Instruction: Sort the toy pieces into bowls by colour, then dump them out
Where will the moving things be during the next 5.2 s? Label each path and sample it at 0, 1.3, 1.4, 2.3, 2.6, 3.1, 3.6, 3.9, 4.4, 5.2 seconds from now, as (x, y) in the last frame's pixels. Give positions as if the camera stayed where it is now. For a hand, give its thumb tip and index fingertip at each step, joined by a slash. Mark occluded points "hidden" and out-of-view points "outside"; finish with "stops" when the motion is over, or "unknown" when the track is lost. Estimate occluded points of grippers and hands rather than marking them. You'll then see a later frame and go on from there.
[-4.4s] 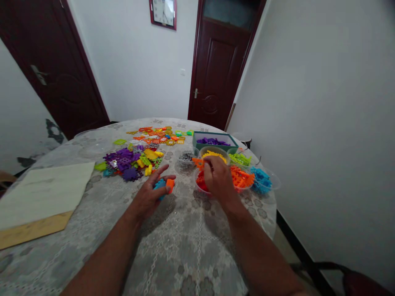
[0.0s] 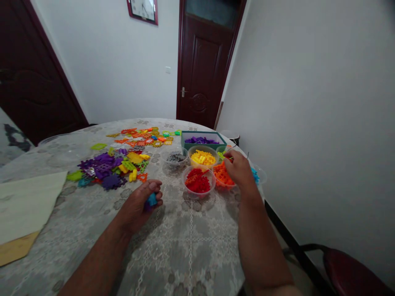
blue toy piece: (152, 200) (191, 172) (213, 163) (249, 172) (249, 172) hidden hidden hidden hidden hidden
purple ridged toy piece: (148, 207) (155, 205) (152, 204) (168, 190) (169, 191) (171, 194) (181, 203) (201, 142) hidden hidden
left hand: (158, 185)/(160, 185) (167, 193)/(167, 183) (162, 195)/(164, 183) (170, 193)/(166, 179) (170, 193)/(167, 180) (170, 196)/(170, 183) (176, 202)/(176, 195) (159, 189)/(160, 191) (132, 182)/(134, 182) (93, 166)/(81, 162)
right hand: (225, 160)/(221, 158) (198, 171)/(193, 169) (220, 162)/(216, 159) (257, 174)/(253, 167) (262, 175)/(255, 169) (241, 182)/(234, 178) (182, 211)/(173, 197) (199, 150)/(199, 141) (150, 207)/(141, 206) (141, 226)/(134, 232)

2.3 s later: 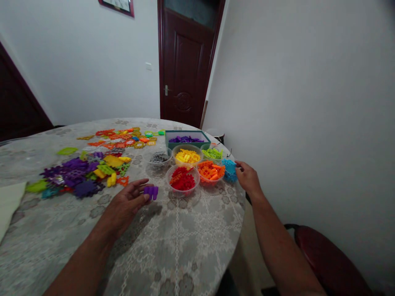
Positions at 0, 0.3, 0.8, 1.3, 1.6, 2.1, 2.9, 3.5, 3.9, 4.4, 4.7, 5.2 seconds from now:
purple ridged toy piece: (151, 192) (152, 193) (155, 195) (165, 203) (184, 141) hidden hidden hidden hidden hidden hidden hidden
heap of mixed toy pieces: (85, 174) (85, 174) (85, 174) (85, 174) (85, 174) (85, 174) (85, 174) (99, 178) (106, 186) (116, 192) (120, 190) (127, 187)
left hand: (154, 194)/(149, 181) (153, 194)/(150, 181) (153, 197)/(153, 184) (159, 202)/(160, 195) (141, 191)/(142, 193) (110, 187)/(113, 187) (61, 174)/(44, 170) (90, 167)/(84, 168) (98, 177)/(92, 177) (111, 191)/(104, 192) unknown
right hand: (238, 168)/(234, 162) (242, 169)/(236, 164) (222, 177)/(217, 173) (166, 210)/(156, 198) (182, 150)/(182, 141) (132, 211)/(122, 211) (122, 232)/(115, 239) (124, 233)/(116, 239) (123, 229)/(115, 237) (131, 219)/(118, 219) (132, 218)/(125, 213) (137, 212)/(129, 208)

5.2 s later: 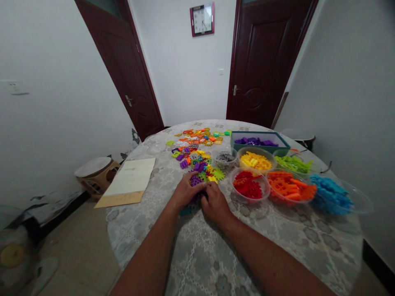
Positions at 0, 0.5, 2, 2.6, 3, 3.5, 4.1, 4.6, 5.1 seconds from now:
heap of mixed toy pieces: (199, 173) (193, 174) (185, 165) stops
dark purple toy piece: hidden (203, 187) (242, 139) hidden hidden hidden hidden hidden hidden
purple lattice toy piece: hidden hidden (192, 178) (197, 184) (215, 174) (246, 137) hidden hidden hidden
purple ridged toy piece: hidden hidden hidden hidden (197, 179) (199, 181) (210, 182) (236, 147) hidden
purple toothed toy piece: hidden hidden hidden hidden (195, 197) (196, 198) (196, 202) (194, 184) (202, 185)
left hand: (205, 182)/(199, 172) (193, 177)/(189, 169) (199, 180)/(200, 172) (205, 190)/(206, 180) (202, 184)/(204, 179) (205, 183)/(206, 182) (209, 189)/(211, 190) (194, 185)/(197, 173) (202, 187)/(201, 168)
right hand: (204, 196)/(199, 190) (207, 194)/(202, 187) (247, 144)/(245, 138) (204, 182)/(200, 181) (219, 174)/(218, 174) (249, 141)/(247, 136) (214, 178)/(210, 179) (240, 149)/(240, 148) (209, 177)/(206, 174)

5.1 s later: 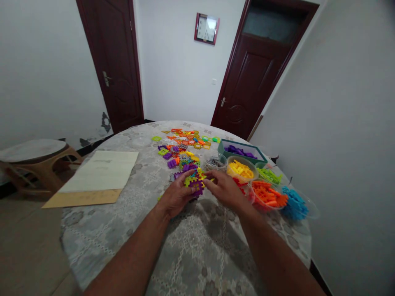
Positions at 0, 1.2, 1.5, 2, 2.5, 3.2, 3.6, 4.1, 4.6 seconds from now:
heap of mixed toy pieces: (183, 163) (183, 163) (183, 163) (183, 163) (183, 163) (183, 163) (183, 163) (183, 163) (188, 174)
lime green toy piece: (189, 181) (198, 180) (212, 178) (271, 165) hidden hidden hidden hidden hidden
yellow ridged toy piece: hidden (196, 194) (195, 190) (202, 185) (205, 189) (228, 169) (235, 166) hidden hidden
left hand: (199, 190)/(196, 170) (203, 184)/(201, 185) (203, 189)/(202, 184) (204, 189)/(202, 184) (206, 194)/(203, 196) (195, 178)/(190, 189) (167, 167)/(167, 170) (173, 171)/(170, 167) (179, 215)/(173, 189)
right hand: (205, 180)/(202, 177) (203, 180)/(199, 175) (220, 176)/(215, 170) (275, 163)/(274, 158) (211, 187)/(205, 186) (233, 170)/(229, 167) (240, 165)/(236, 160) (194, 180)/(200, 171) (194, 179)/(198, 176)

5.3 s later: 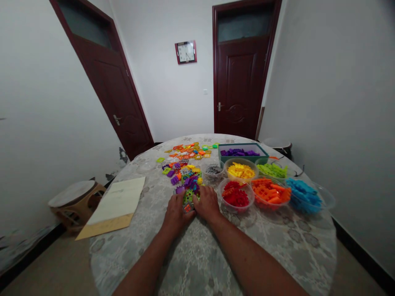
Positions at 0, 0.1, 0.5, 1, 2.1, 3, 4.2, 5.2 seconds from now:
heap of mixed toy pieces: (188, 186) (188, 184) (188, 181) (184, 174) stops
yellow ridged toy piece: hidden hidden hidden hidden hidden hidden (200, 199) (200, 213)
left hand: (192, 210)/(186, 191) (193, 209)/(189, 192) (195, 195)/(193, 187) (196, 188)/(193, 184) (193, 188)/(190, 183) (189, 186)/(190, 181) (192, 186)/(189, 180) (184, 184)/(184, 183)
right hand: (195, 195)/(198, 188) (196, 195)/(198, 185) (200, 191)/(198, 187) (202, 189)/(199, 187) (196, 190)/(195, 188) (198, 189)/(197, 181) (202, 183)/(200, 182) (202, 183)/(200, 184)

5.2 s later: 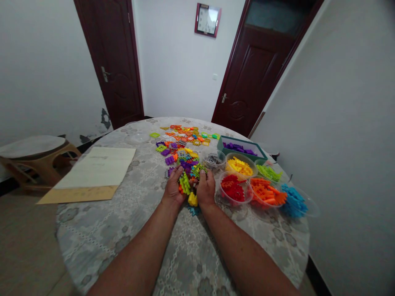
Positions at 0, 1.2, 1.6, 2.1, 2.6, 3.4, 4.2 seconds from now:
bunch of green, orange and purple toy pieces: (185, 184) (183, 182) (181, 182) (183, 181) (185, 191) (188, 198) (189, 195)
lime green lattice toy piece: (199, 170) hidden (262, 170) hidden hidden hidden hidden
yellow ridged toy piece: (193, 199) (193, 201) (193, 201) (193, 201) (246, 165) hidden hidden
purple square frame piece: hidden (200, 189) (200, 189) (200, 189) (200, 189) (207, 183) (203, 177)
left hand: (184, 167)/(181, 166) (186, 166)/(184, 159) (183, 166)/(182, 159) (184, 166)/(183, 158) (191, 173)/(194, 164) (199, 184)/(204, 175) (198, 181)/(202, 171)

